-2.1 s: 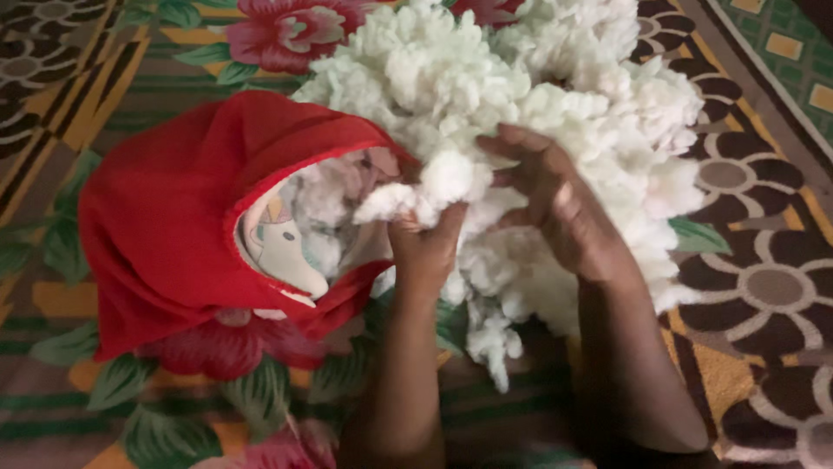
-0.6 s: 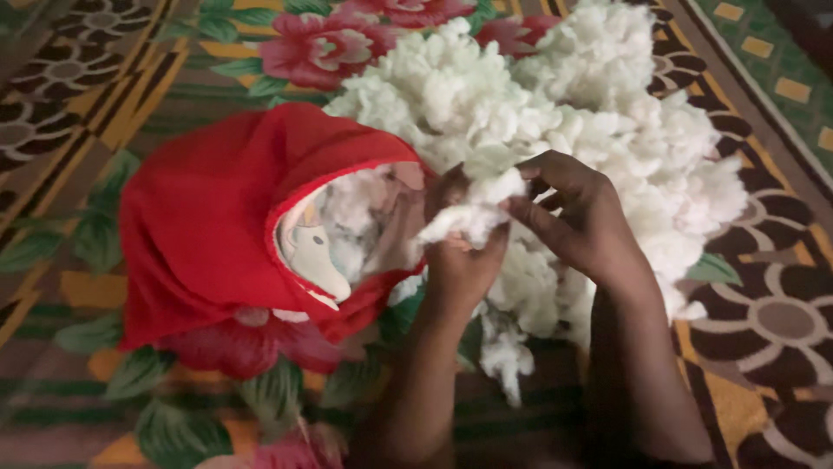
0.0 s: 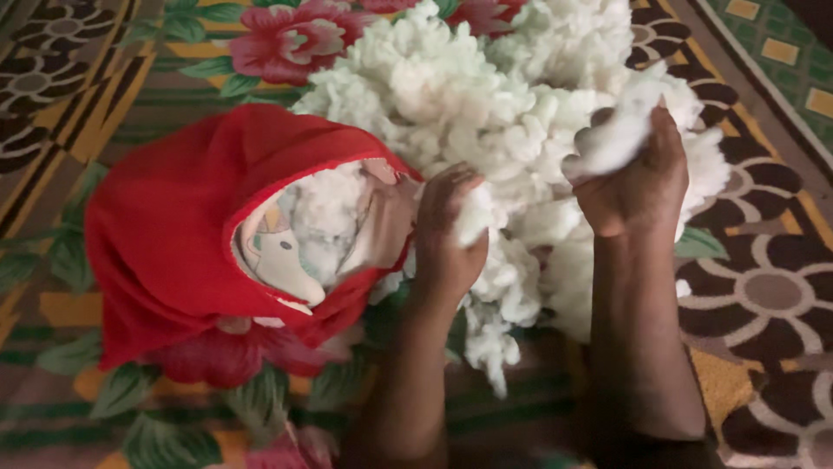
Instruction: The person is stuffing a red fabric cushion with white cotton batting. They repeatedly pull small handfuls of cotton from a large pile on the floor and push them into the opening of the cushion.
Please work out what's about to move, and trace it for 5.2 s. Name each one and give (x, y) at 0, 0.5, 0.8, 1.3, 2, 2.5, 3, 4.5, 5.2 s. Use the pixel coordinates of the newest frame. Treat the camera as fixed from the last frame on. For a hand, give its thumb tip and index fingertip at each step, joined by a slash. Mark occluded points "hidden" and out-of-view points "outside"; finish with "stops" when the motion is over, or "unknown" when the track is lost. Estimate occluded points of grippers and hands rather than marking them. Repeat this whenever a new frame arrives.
handful of white cotton batting: (616, 134) (544, 143) (481, 167) (483, 160) (497, 176) (490, 220) (484, 182) stops
left hand: (480, 223)/(477, 184) (499, 224)/(466, 162) (469, 208)/(445, 175) (444, 193)/(434, 196) (428, 192)/(414, 180) (483, 217)/(471, 198) (466, 206)/(463, 202) (453, 197)/(434, 174) (449, 206)/(441, 191)
right hand: (662, 113)/(626, 102) (565, 124)/(566, 112) (501, 177)/(506, 160) (537, 137)/(538, 142) (573, 118)/(565, 138) (482, 169)/(484, 156) (499, 172)/(509, 172) (521, 230)/(527, 174) (499, 209)/(516, 174)

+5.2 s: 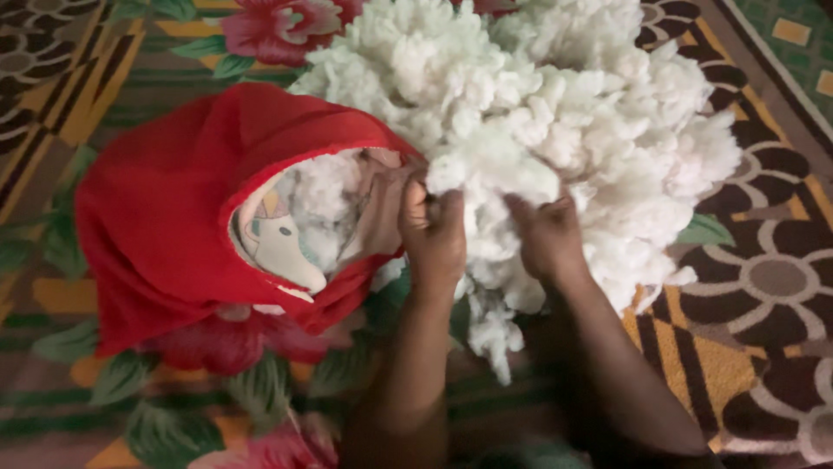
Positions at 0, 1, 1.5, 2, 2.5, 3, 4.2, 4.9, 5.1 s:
handful of white cotton batting: (489, 172) (481, 166) (487, 181) (504, 171) (554, 184) (499, 174) (444, 173) (495, 158) (496, 158)
left hand: (456, 192)/(448, 176) (473, 188)/(459, 174) (445, 197)/(449, 180) (515, 207)/(497, 203) (523, 247)/(510, 237) (499, 207)/(485, 185) (418, 190)/(390, 147) (510, 200)/(496, 191) (492, 191)/(481, 192)
right hand: (507, 195)/(524, 159) (497, 207)/(502, 154) (541, 166)/(517, 154) (546, 173)/(533, 163) (603, 141)/(582, 136) (544, 175)/(518, 157) (469, 240)/(473, 177) (553, 156)/(525, 139) (531, 180)/(520, 154)

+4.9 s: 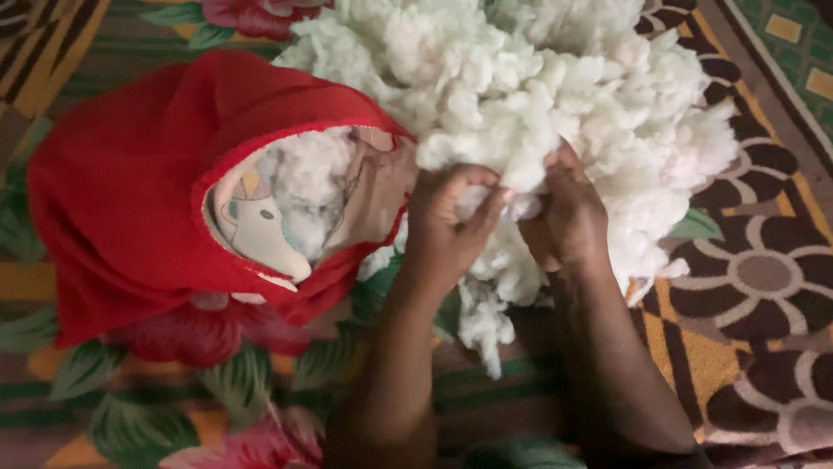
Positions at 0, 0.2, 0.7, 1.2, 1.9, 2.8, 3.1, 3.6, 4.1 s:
handful of white cotton batting: (495, 150) (494, 149) (508, 151) (505, 159) (498, 158) (507, 151) (510, 156) (512, 158) (483, 163)
left hand: (509, 194)/(495, 184) (491, 183)/(479, 185) (497, 187)/(492, 185) (487, 185)/(486, 189) (501, 198)/(494, 204) (511, 199)/(486, 186) (489, 183)/(475, 174) (504, 203)/(502, 198) (462, 175)/(460, 189)
right hand: (554, 149)/(524, 131) (529, 174)/(519, 147) (536, 167)/(532, 147) (546, 170)/(534, 141) (517, 182)/(511, 161) (528, 156)/(517, 153) (543, 164)/(536, 146) (544, 169)/(537, 148) (531, 162)/(514, 163)

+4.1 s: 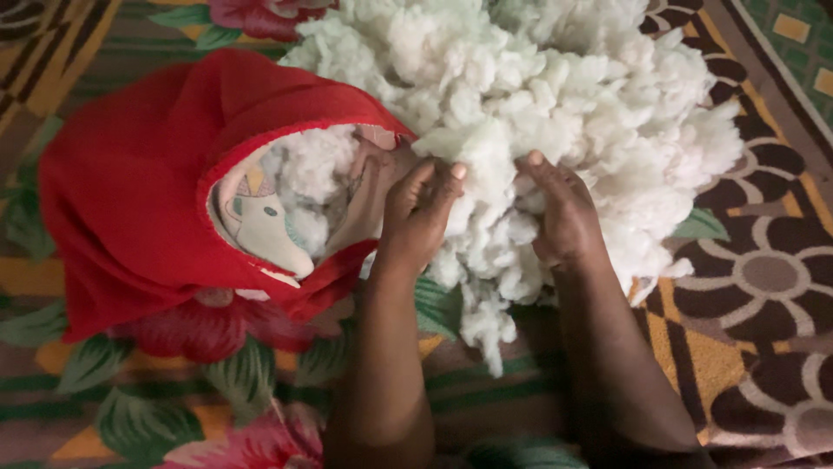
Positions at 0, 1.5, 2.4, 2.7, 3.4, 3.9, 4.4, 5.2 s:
handful of white cotton batting: (484, 159) (492, 170) (516, 182) (504, 182) (502, 180) (471, 167) (489, 162) (467, 185)
left hand: (462, 171)/(461, 185) (493, 191)/(481, 175) (511, 228)/(502, 218) (500, 194)/(477, 181) (477, 204)/(466, 204) (409, 168)/(407, 160) (459, 174)/(464, 158) (430, 165)/(427, 156)
right hand: (532, 158)/(515, 159) (516, 181)/(522, 150) (559, 162)/(549, 140) (510, 187)/(514, 153) (549, 171)/(557, 150) (499, 173)/(533, 125) (513, 166)/(504, 149) (499, 223)/(495, 195)

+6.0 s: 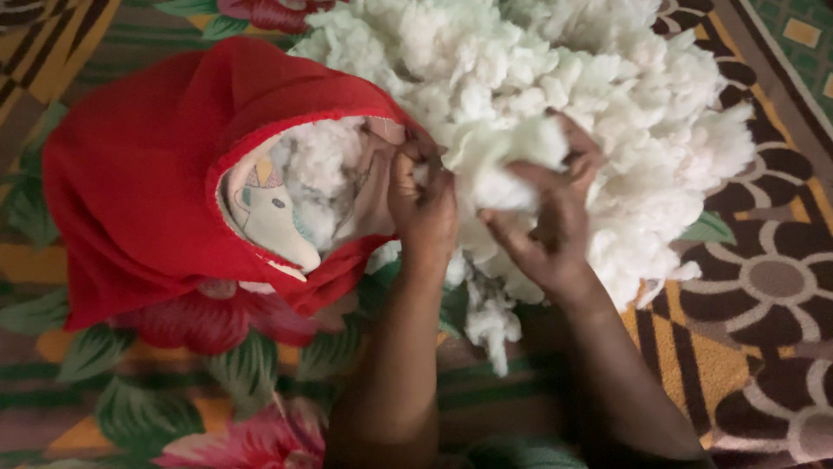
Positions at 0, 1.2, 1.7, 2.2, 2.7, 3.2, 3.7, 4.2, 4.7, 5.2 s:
handful of white cotton batting: (497, 167) (493, 171) (482, 178) (473, 178) (480, 167) (473, 169) (486, 173) (509, 177) (479, 170) (503, 168)
left hand: (444, 165)/(437, 150) (491, 175)/(488, 165) (439, 160)/(437, 150) (420, 157)/(419, 138) (416, 155)/(421, 138) (436, 163)/(430, 145) (433, 155)/(429, 148) (523, 207)/(500, 162) (452, 181)/(443, 164) (523, 198)/(479, 146)
right hand: (477, 209)/(503, 162) (516, 190)/(520, 177) (519, 196)/(524, 199) (518, 193)/(519, 146) (552, 168)/(556, 143) (476, 217)/(492, 183) (533, 157)/(541, 153) (545, 168)/(537, 151) (535, 181)/(549, 165) (615, 171)/(529, 111)

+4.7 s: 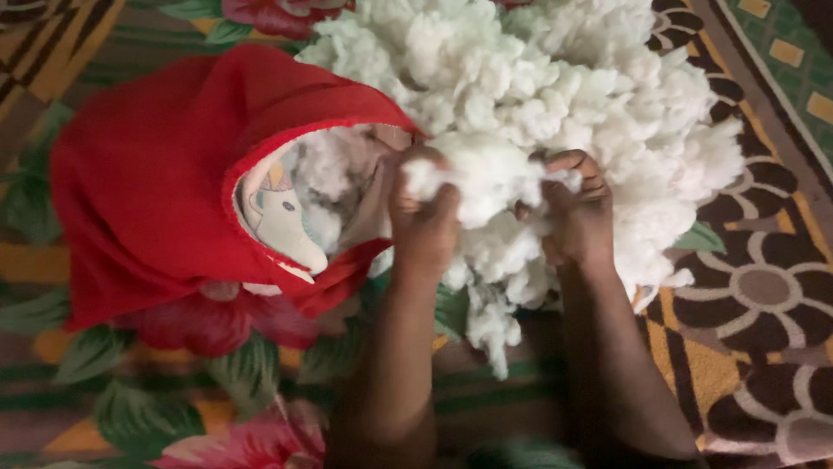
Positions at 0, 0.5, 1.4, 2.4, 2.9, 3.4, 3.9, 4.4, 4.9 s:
handful of white cotton batting: (482, 176) (506, 174) (437, 147) (446, 149) (473, 156) (487, 165) (473, 162) (450, 154) (504, 166)
left hand: (455, 187)/(447, 170) (525, 203)/(482, 153) (433, 181)/(407, 140) (430, 172)/(393, 145) (474, 178)/(446, 146) (497, 184)/(479, 147) (461, 170)/(431, 142) (440, 170)/(407, 144) (505, 186)/(478, 141)
right hand: (536, 188)/(550, 172) (616, 179)/(532, 119) (562, 182)/(564, 139) (543, 175)/(534, 177) (522, 189)/(535, 164) (533, 192)/(536, 183) (565, 181)/(567, 173) (498, 203)/(502, 197) (570, 170)/(556, 147)

